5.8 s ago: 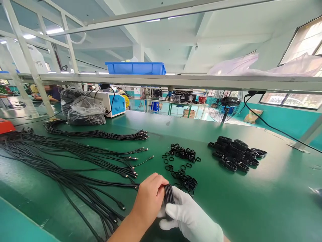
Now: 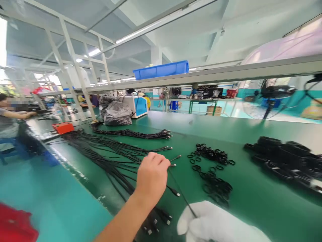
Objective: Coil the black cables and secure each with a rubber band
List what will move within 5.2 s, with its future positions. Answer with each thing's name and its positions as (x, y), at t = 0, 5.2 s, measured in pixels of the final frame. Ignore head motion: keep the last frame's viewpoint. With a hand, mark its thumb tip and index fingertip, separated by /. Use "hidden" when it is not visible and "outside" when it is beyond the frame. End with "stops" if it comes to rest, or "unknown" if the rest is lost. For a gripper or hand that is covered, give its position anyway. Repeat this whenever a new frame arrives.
black cable: (179, 188) (211, 205)
right hand: (195, 223)/(184, 224) (215, 192)/(196, 180)

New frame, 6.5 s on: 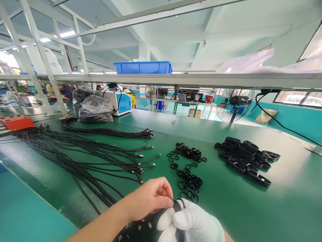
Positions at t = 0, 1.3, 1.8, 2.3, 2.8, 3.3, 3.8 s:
black cable: (179, 214) (190, 227) (179, 217) (177, 203) (175, 208) (173, 205) (192, 186)
left hand: (174, 205)/(171, 201) (173, 223)/(190, 215) (170, 200)/(184, 205) (168, 199)/(179, 200) (174, 199)/(173, 194) (164, 197)/(166, 200) (165, 187)/(169, 183)
right hand: (177, 218)/(161, 222) (183, 224)/(169, 222) (200, 203)/(180, 183) (168, 229)/(160, 199) (164, 223)/(158, 219) (166, 230)/(160, 223) (182, 194)/(178, 188)

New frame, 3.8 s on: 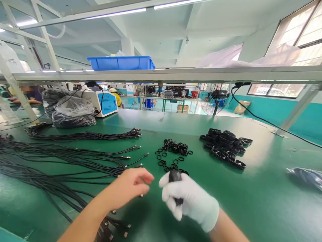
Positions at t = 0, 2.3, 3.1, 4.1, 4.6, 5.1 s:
black cable: (176, 184) (161, 193) (173, 193) (160, 188) (157, 188) (158, 192)
left hand: (150, 188)/(155, 184) (160, 211)/(163, 195) (150, 203)/(157, 220) (160, 179)/(165, 172) (160, 185)/(156, 190) (157, 183)/(154, 193)
right hand: (165, 194)/(162, 188) (154, 215)/(158, 167) (170, 228)/(165, 191) (168, 180)/(152, 188) (154, 200)/(151, 185) (155, 204)/(152, 190)

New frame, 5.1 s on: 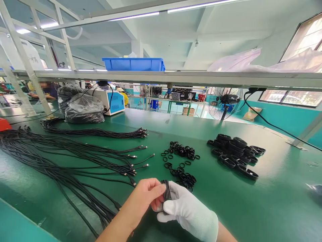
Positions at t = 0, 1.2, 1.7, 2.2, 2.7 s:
left hand: (165, 184)/(161, 193) (155, 181)/(161, 176) (154, 183)/(164, 181) (160, 189)/(161, 194) (158, 184)/(163, 175)
right hand: (165, 205)/(160, 191) (175, 196)/(158, 188) (165, 208)/(154, 191) (165, 205)/(158, 190) (176, 190)/(154, 200)

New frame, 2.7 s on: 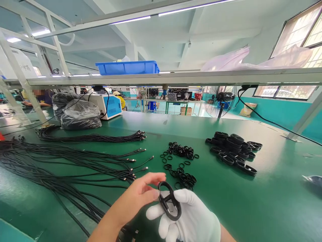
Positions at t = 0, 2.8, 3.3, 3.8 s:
black cable: hidden (94, 179) (115, 175) (166, 225)
left hand: (158, 188)/(163, 179) (96, 179)/(96, 174) (109, 175)/(116, 173) (154, 201)/(161, 202)

